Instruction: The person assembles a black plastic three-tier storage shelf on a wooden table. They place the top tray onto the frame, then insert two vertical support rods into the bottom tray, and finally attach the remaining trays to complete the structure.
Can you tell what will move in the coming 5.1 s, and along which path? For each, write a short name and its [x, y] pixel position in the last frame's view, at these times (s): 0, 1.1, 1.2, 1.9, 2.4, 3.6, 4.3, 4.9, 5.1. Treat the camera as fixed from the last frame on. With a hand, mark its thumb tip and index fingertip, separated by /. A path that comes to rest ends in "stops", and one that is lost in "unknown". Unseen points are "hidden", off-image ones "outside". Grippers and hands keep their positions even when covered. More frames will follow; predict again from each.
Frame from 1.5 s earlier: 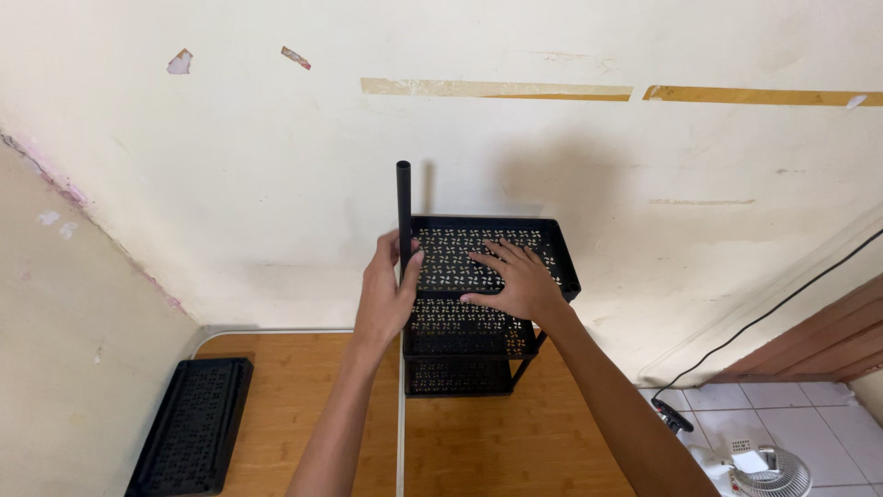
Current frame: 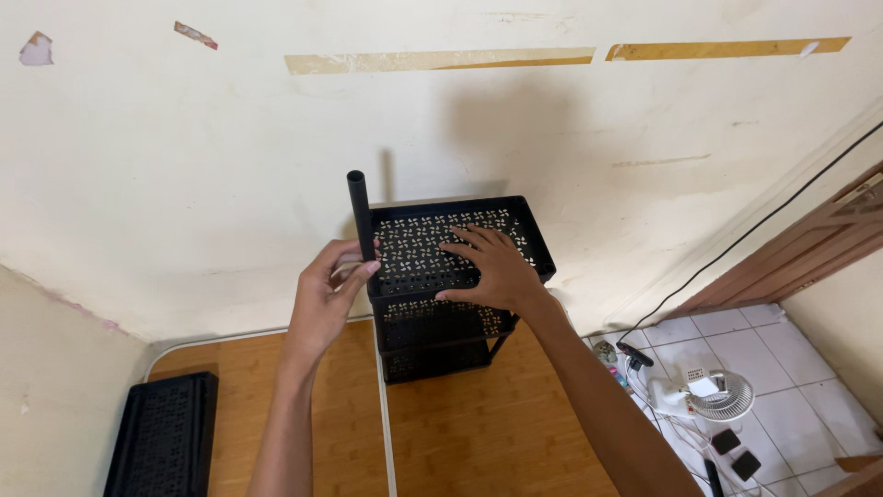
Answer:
black plastic support rod: [364, 225] [373, 261] [377, 266] [390, 266] [393, 269] [364, 278] [360, 282] [356, 285] [367, 322]
left hand: [376, 264]/[377, 244] [354, 298]/[340, 281] [359, 301]/[344, 284] [359, 295]/[351, 279] [365, 297]/[354, 272] [353, 296]/[342, 279] [353, 306]/[339, 283] [351, 300]/[337, 282] [339, 310]/[327, 292]
right hand: [440, 303]/[443, 249] [431, 313]/[424, 257] [433, 313]/[424, 258] [436, 314]/[429, 257] [433, 314]/[429, 257] [428, 315]/[427, 258] [426, 319]/[426, 259] [429, 319]/[424, 257] [413, 307]/[409, 275]

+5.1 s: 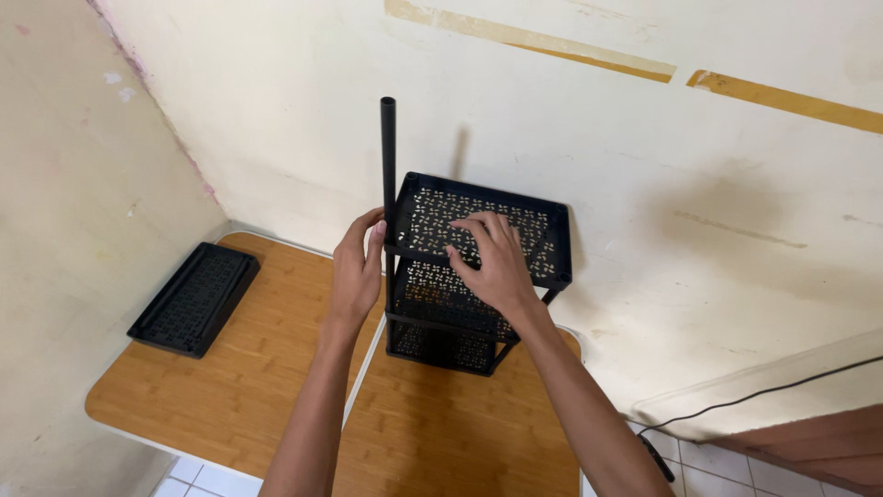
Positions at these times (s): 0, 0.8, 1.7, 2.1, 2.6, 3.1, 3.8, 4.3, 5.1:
black plastic tiered shelf: [462, 269] [462, 269] [462, 269] [462, 269] [462, 269] [462, 269] [462, 269] [462, 269] [489, 274]
black plastic support rod: hidden hidden hidden hidden [218, 290] [199, 227] [283, 57] [580, 43] [614, 181]
left hand: [382, 225]/[380, 209] [249, 357]/[239, 338] [200, 348]/[188, 327] [203, 351]/[191, 336] [208, 333]/[203, 329] [173, 285]/[174, 276] [227, 164]/[221, 139] [459, 158]/[411, 100] [410, 147]/[416, 183]
right hand: [445, 255]/[453, 228] [282, 342]/[273, 309] [229, 328]/[210, 302] [235, 327]/[207, 307] [226, 300]/[209, 282] [216, 180]/[218, 154] [295, 51]/[252, 37] [588, 55]/[545, 35] [617, 178]/[600, 177]

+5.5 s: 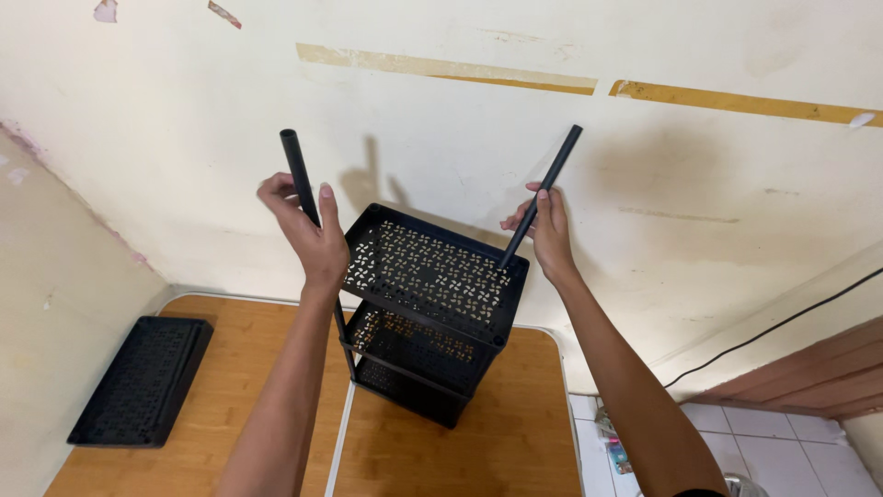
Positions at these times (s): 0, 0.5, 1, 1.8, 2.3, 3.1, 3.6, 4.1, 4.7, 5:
black plastic tiered shelf: [421, 306] [414, 306] [409, 302] [412, 305] [409, 303] [408, 297] [407, 302] [411, 303] [407, 315] [414, 326]
black plastic support rod: [539, 197] [568, 196] [549, 185] [547, 203] [562, 198] [555, 199] [537, 196] [550, 197] [561, 235] [561, 235]
left hand: [322, 188]/[307, 191] [479, 258]/[476, 221] [477, 271]/[472, 234] [475, 268]/[470, 238] [469, 266]/[466, 238] [466, 263]/[467, 237] [463, 262]/[464, 235] [463, 266]/[466, 238] [426, 254]/[432, 236] [376, 281]/[380, 271]
right hand: [546, 191]/[528, 189] [570, 196]/[553, 185] [554, 182]/[531, 193] [526, 203]/[522, 226] [515, 72]/[512, 99] [525, 136]/[544, 135] [495, 117]/[495, 117] [506, 123]/[505, 114] [456, 245]/[442, 207] [447, 279]/[410, 239]

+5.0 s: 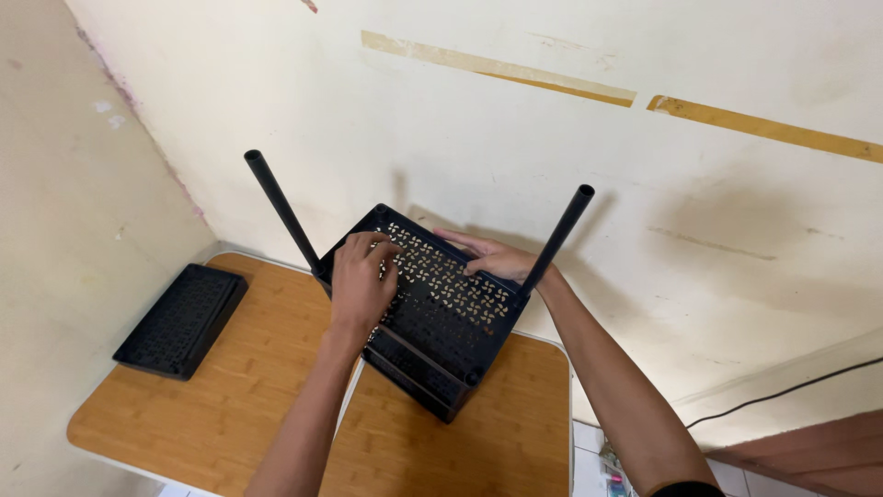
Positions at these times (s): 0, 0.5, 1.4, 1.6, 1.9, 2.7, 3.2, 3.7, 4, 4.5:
black plastic tiered shelf: [421, 311] [411, 316] [344, 281] [341, 279] [338, 280] [350, 300] [329, 291] [287, 269] [283, 267] [284, 262]
black plastic support rod: [284, 211] [284, 211] [284, 211] [284, 211] [284, 211] [284, 211] [284, 211] [363, 123] [343, 113] [356, 118]
black plastic support rod: [556, 240] [556, 240] [556, 240] [556, 240] [556, 240] [556, 240] [556, 240] [88, 148] [80, 144] [104, 143]
left hand: [390, 261]/[395, 252] [337, 278]/[290, 256] [304, 207]/[312, 174] [307, 208]/[318, 175] [307, 210]/[318, 173] [344, 234]/[358, 213] [205, 174]/[241, 176] [103, 92]/[140, 101] [62, 46]/[114, 95] [82, 54]/[130, 117]
right hand: [463, 273]/[435, 228] [440, 262]/[427, 227] [399, 241]/[427, 192] [395, 243]/[427, 192] [395, 235]/[426, 192] [403, 209]/[389, 186] [419, 208]/[412, 188] [418, 132]/[413, 129] [436, 63]/[415, 86] [432, 72]/[414, 94]

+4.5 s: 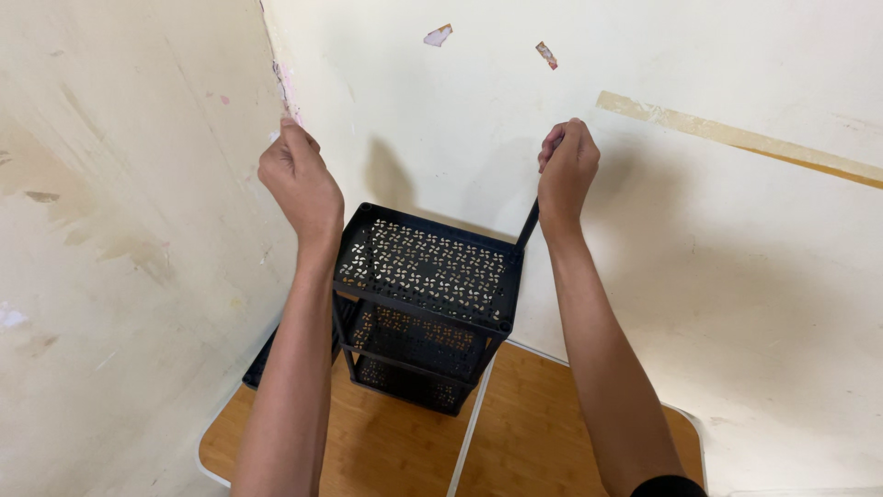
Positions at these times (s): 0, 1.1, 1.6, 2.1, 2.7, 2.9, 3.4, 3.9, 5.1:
left hand: [283, 117]/[309, 169] [268, 117]/[292, 172] [315, 223]/[316, 209] [328, 254]/[325, 237] [321, 238]/[309, 222] [324, 241]/[314, 229] [328, 245]/[327, 221] [326, 244]/[323, 223] [444, 230]/[443, 205]
right hand: [570, 125]/[550, 145] [441, 260]/[457, 226] [429, 320]/[417, 299] [419, 313]/[413, 289] [411, 307]/[409, 281] [415, 317]/[411, 284] [416, 299]/[415, 277] [417, 296]/[422, 272] [457, 267]/[451, 260]

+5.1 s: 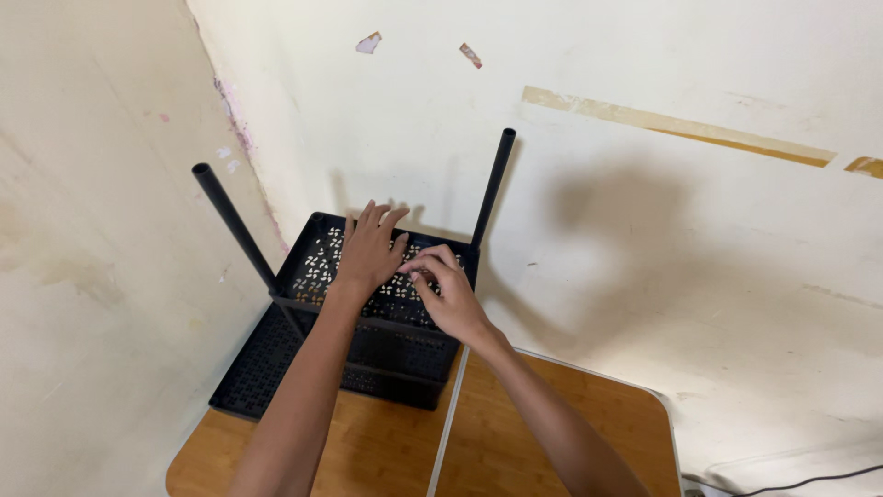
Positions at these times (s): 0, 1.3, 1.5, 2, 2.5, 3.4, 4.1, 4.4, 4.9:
black plastic support rod: [493, 188] [482, 193] [481, 189] [469, 176] stops
black plastic support rod: [239, 229] [239, 229] [239, 229] [239, 229] [266, 218] [264, 229] [271, 225] stops
left hand: [403, 239]/[400, 214] [417, 258]/[406, 231] [419, 257]/[408, 230] [378, 255]/[381, 227] [290, 257]/[281, 242] [231, 141]/[256, 189] [283, 252]/[291, 235] [299, 269]/[308, 256] [225, 171]/[255, 220]
right hand: [415, 276]/[410, 269] [503, 125]/[518, 157] [508, 121]/[510, 149] [384, 328]/[403, 275] [424, 326]/[403, 276] [389, 317]/[399, 269] stops

